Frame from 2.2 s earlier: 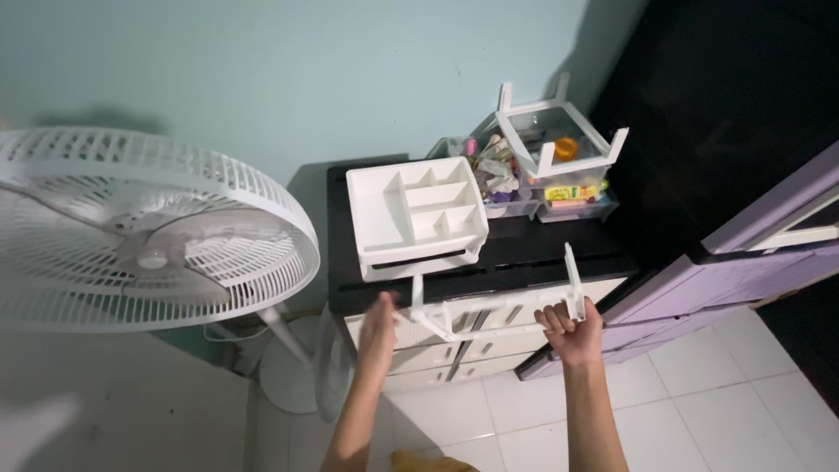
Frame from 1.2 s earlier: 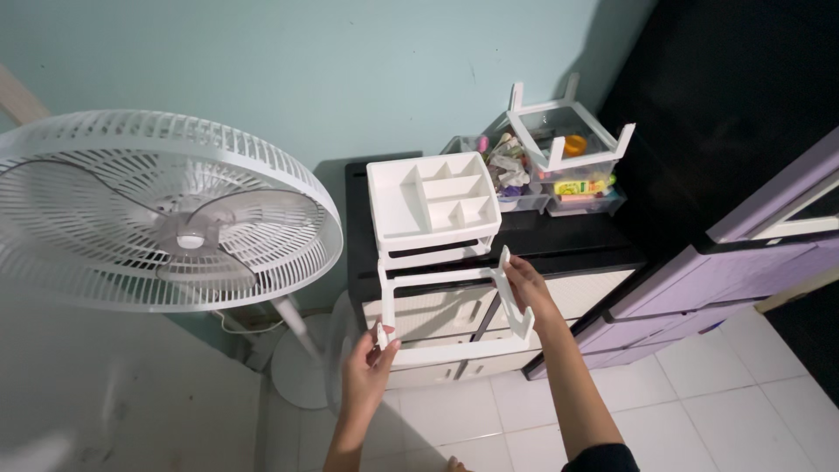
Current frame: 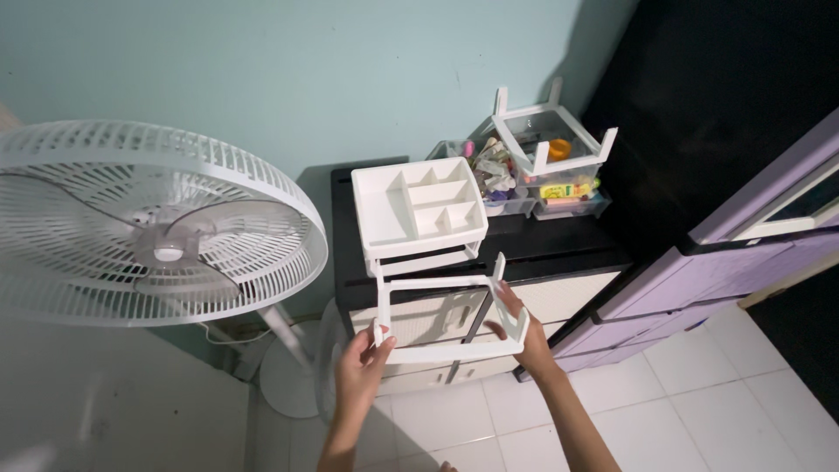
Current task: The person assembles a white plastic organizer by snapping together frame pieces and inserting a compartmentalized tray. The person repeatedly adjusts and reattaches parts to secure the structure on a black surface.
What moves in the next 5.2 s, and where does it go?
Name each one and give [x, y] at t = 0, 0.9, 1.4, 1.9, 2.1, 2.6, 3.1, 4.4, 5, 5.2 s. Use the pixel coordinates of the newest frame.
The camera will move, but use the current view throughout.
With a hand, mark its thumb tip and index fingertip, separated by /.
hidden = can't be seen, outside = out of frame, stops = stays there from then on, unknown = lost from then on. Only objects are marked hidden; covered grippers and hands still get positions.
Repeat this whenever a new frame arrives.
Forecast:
white plastic frame with legs: [448, 315] [485, 319] [466, 306] [460, 294] [452, 277] [447, 263] [440, 266] [445, 256] stops
left hand: [391, 343]/[386, 330] [369, 231]/[366, 228] [357, 202]/[362, 228] [352, 304]/[360, 283] [361, 320]/[373, 294] [354, 304]/[371, 283] [371, 287]/[349, 261] [501, 240]/[478, 197] [498, 237]/[481, 195] [501, 237]/[481, 184]
right hand: [492, 321]/[498, 293] [525, 298]/[525, 294] [507, 285]/[507, 282] [501, 273]/[502, 271] [499, 272]/[499, 270] [494, 263]/[497, 270] [490, 257]/[490, 261] [537, 197]/[486, 196] [533, 200]/[486, 201] [532, 193]/[483, 196]

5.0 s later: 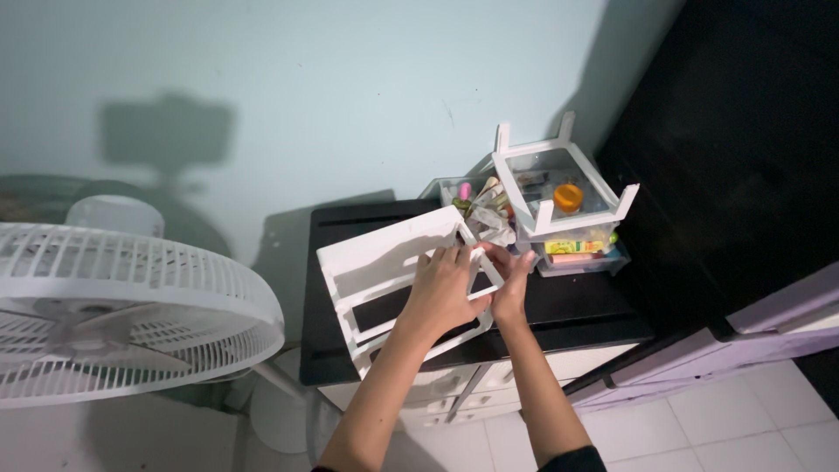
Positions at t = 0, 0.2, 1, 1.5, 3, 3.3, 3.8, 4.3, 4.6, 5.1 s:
white organizer with compartment tray: [396, 262] [396, 268] [381, 267] [367, 271] [361, 272] [366, 272] [380, 265] [384, 270] [366, 259] [375, 243]
white plastic frame with legs: [423, 315] [424, 320] [423, 314] [410, 314] [404, 314] [407, 314] [415, 311] [422, 319] [413, 309] [431, 299]
left hand: [487, 301]/[470, 250] [487, 307]/[466, 246] [362, 326]/[359, 312] [393, 374]/[336, 313] [371, 373]/[328, 314] [368, 369]/[331, 315] [373, 363]/[332, 316] [374, 383]/[340, 340] [388, 380]/[367, 344] [461, 400]/[463, 383]
right hand: [531, 254]/[480, 247] [529, 247]/[476, 243] [349, 319]/[343, 301] [361, 316]/[353, 299] [342, 322]/[339, 298] [344, 323]/[341, 301] [500, 286]/[505, 256] [505, 301]/[474, 298] [507, 257]/[484, 269] [440, 211]/[433, 227]

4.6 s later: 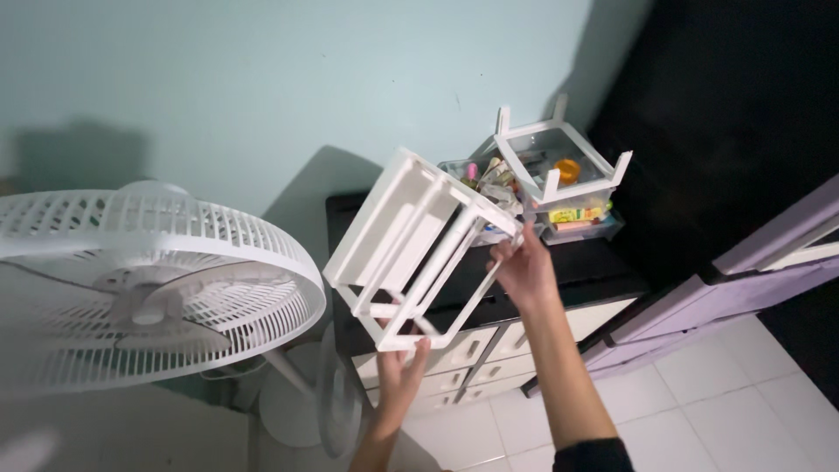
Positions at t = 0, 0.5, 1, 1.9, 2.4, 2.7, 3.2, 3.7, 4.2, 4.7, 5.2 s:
white organizer with compartment tray: [397, 232] [406, 217] [417, 253] [404, 239] [404, 234] [409, 232] [415, 219] [434, 208] [441, 209] [436, 205] [422, 195]
white plastic frame with legs: [446, 275] [464, 264] [472, 297] [457, 278] [460, 271] [464, 268] [461, 268] [473, 262] [470, 262] [475, 255] [452, 256]
left hand: [425, 343]/[401, 312] [493, 358]/[491, 345] [382, 352]/[379, 354] [440, 339]/[399, 296] [443, 340]/[412, 299] [440, 337]/[405, 297] [432, 323]/[386, 271] [548, 273]/[491, 209] [531, 244]/[500, 207] [505, 224]/[461, 187] [387, 249]/[362, 230]
right hand: [531, 220]/[511, 232] [480, 172]/[471, 190] [410, 316]/[405, 275] [425, 270]/[410, 275] [429, 269]/[410, 277] [413, 289]/[402, 278] [474, 238]/[439, 225] [570, 187]/[517, 191] [557, 197]/[505, 204] [542, 185]/[503, 199] [505, 210]/[492, 210]

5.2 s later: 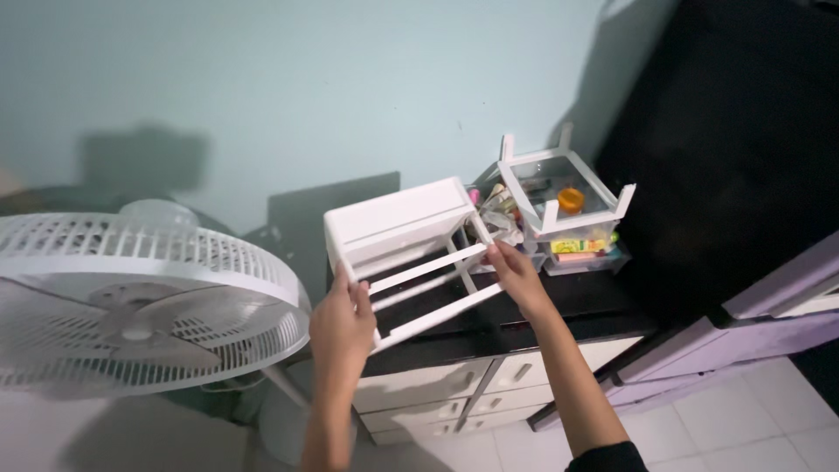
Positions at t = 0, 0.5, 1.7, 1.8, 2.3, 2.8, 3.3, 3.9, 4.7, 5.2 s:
white organizer with compartment tray: [402, 233] [398, 260] [420, 291] [412, 276] [407, 240] [409, 212] [406, 211] [403, 212] [405, 216] [409, 221]
white plastic frame with legs: [430, 295] [418, 333] [395, 366] [393, 348] [396, 308] [407, 279] [408, 278] [405, 278] [407, 284] [410, 285]
white plastic frame with legs: [561, 189] [561, 189] [561, 189] [561, 189] [561, 189] [561, 189] [575, 175] [566, 240] [490, 365] [452, 360]
left hand: [363, 286]/[342, 264] [423, 356]/[390, 324] [404, 400]/[401, 365] [403, 374]/[405, 340] [404, 329]/[415, 302] [429, 297]/[437, 268] [428, 307]/[431, 276] [478, 256]/[468, 243] [388, 350]/[400, 334] [362, 274]/[348, 261]
right hand: [492, 249]/[481, 248] [491, 270]/[490, 267] [519, 277]/[492, 277] [510, 246]/[485, 254] [487, 277]/[489, 267] [539, 232]/[566, 219] [555, 210]/[570, 207] [548, 306]/[553, 293] [563, 400]/[549, 364] [522, 376]/[516, 347]

